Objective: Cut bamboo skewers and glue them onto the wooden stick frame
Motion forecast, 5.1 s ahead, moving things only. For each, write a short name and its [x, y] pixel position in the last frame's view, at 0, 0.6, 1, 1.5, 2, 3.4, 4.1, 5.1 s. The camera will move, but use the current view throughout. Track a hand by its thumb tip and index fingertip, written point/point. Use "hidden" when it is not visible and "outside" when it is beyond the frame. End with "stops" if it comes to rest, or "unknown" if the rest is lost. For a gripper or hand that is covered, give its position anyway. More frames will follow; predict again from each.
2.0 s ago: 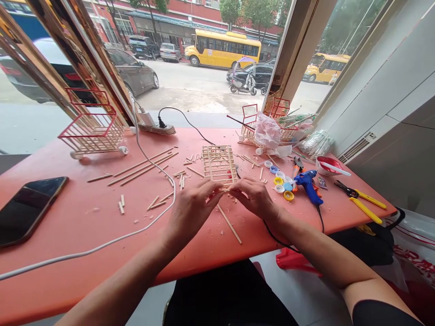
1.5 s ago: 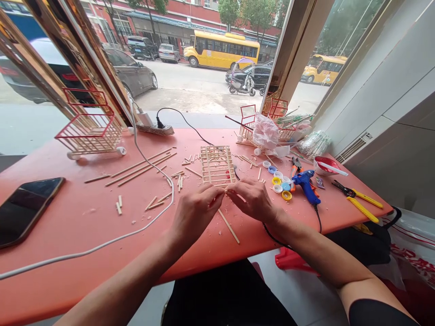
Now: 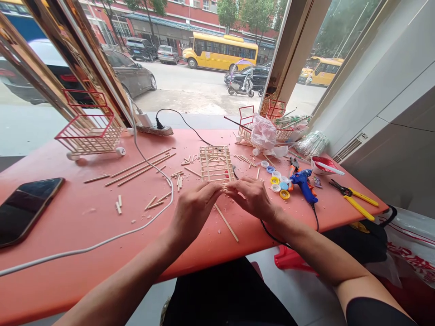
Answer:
bamboo skewer: [224, 187] [225, 188] [225, 187] [225, 188] [224, 190] [221, 191] [221, 193] [219, 205]
left hand: [222, 189]/[225, 189] [220, 190]/[224, 192] [222, 189]/[225, 189] [222, 189]/[224, 195] [220, 190]/[224, 191] [226, 192]/[223, 197] [226, 190]/[224, 199] [228, 197]/[227, 208]

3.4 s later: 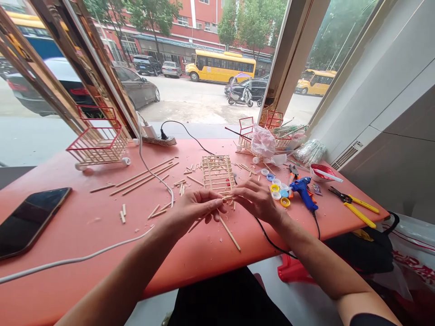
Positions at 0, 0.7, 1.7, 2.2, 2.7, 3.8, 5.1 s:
bamboo skewer: [223, 199] [222, 201] [221, 213] [222, 210] [224, 207] [228, 200] [227, 201]
left hand: [228, 200]/[225, 205] [228, 198]/[226, 207] [229, 205]/[229, 216] [229, 202]/[236, 210] [230, 204]/[231, 211] [224, 199]/[223, 201] [223, 201]/[228, 203]
right hand: [234, 198]/[231, 196] [232, 200]/[230, 202] [234, 204]/[229, 205] [234, 200]/[232, 202] [235, 202]/[231, 203] [232, 200]/[236, 207] [230, 204]/[231, 211]

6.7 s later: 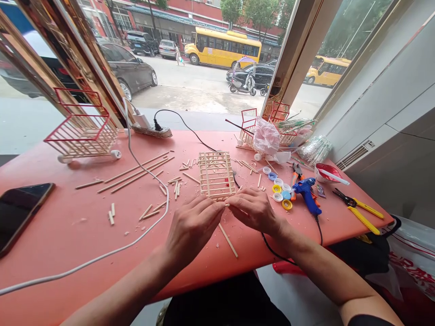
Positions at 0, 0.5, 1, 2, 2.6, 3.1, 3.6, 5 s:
bamboo skewer: [226, 204] [226, 205] [227, 206] [227, 206] [226, 203] [226, 206] [223, 209] [223, 212]
left hand: [224, 207]/[227, 209] [224, 208]/[226, 210] [224, 208]/[227, 210] [224, 209]/[227, 214] [223, 206]/[226, 206] [221, 208]/[227, 212] [224, 211]/[226, 215] [227, 216]/[223, 215]

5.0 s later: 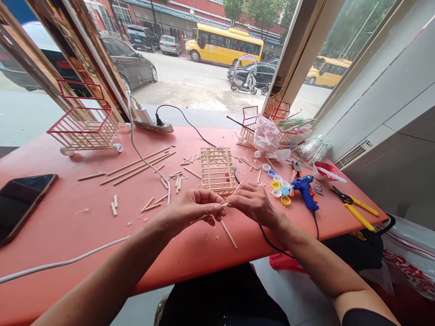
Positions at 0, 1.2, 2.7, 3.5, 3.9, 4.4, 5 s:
left hand: [228, 207]/[224, 207] [223, 203]/[226, 207] [224, 200]/[228, 199] [224, 199]/[227, 204] [226, 202]/[227, 205] [229, 208]/[223, 210] [231, 206]/[225, 210]

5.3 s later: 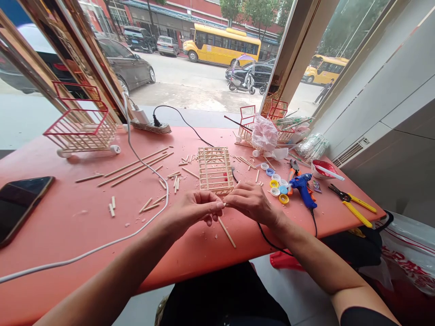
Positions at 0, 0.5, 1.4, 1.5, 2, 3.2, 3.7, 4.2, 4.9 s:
bamboo skewer: [224, 205] [224, 205] [223, 201] [223, 202] [224, 202] [225, 199] [226, 197] stops
left hand: [230, 205]/[221, 210] [230, 206]/[220, 211] [231, 207]/[219, 211] [231, 208]/[219, 211] [229, 208]/[219, 211] [219, 199]/[224, 204] [221, 199]/[228, 198] [223, 202]/[232, 201] [222, 198]/[226, 198]
right hand: [226, 203]/[225, 207] [226, 203]/[224, 207] [227, 203]/[225, 207] [227, 203]/[225, 207] [227, 202]/[224, 208] [227, 202]/[232, 212] [227, 199]/[236, 211] [227, 201]/[237, 212] [228, 196]/[229, 201]

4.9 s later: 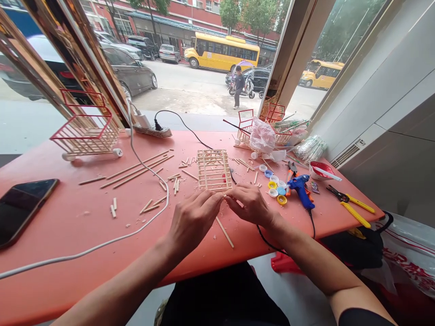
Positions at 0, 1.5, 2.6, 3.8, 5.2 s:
left hand: [220, 198]/[224, 198] [225, 201]/[222, 204] [226, 206]/[217, 211] [218, 199]/[223, 202] [228, 191]/[233, 187]
right hand: [226, 197]/[227, 202] [225, 200]/[224, 201] [224, 204]/[221, 208] [225, 202]/[225, 206] [233, 190]/[235, 201]

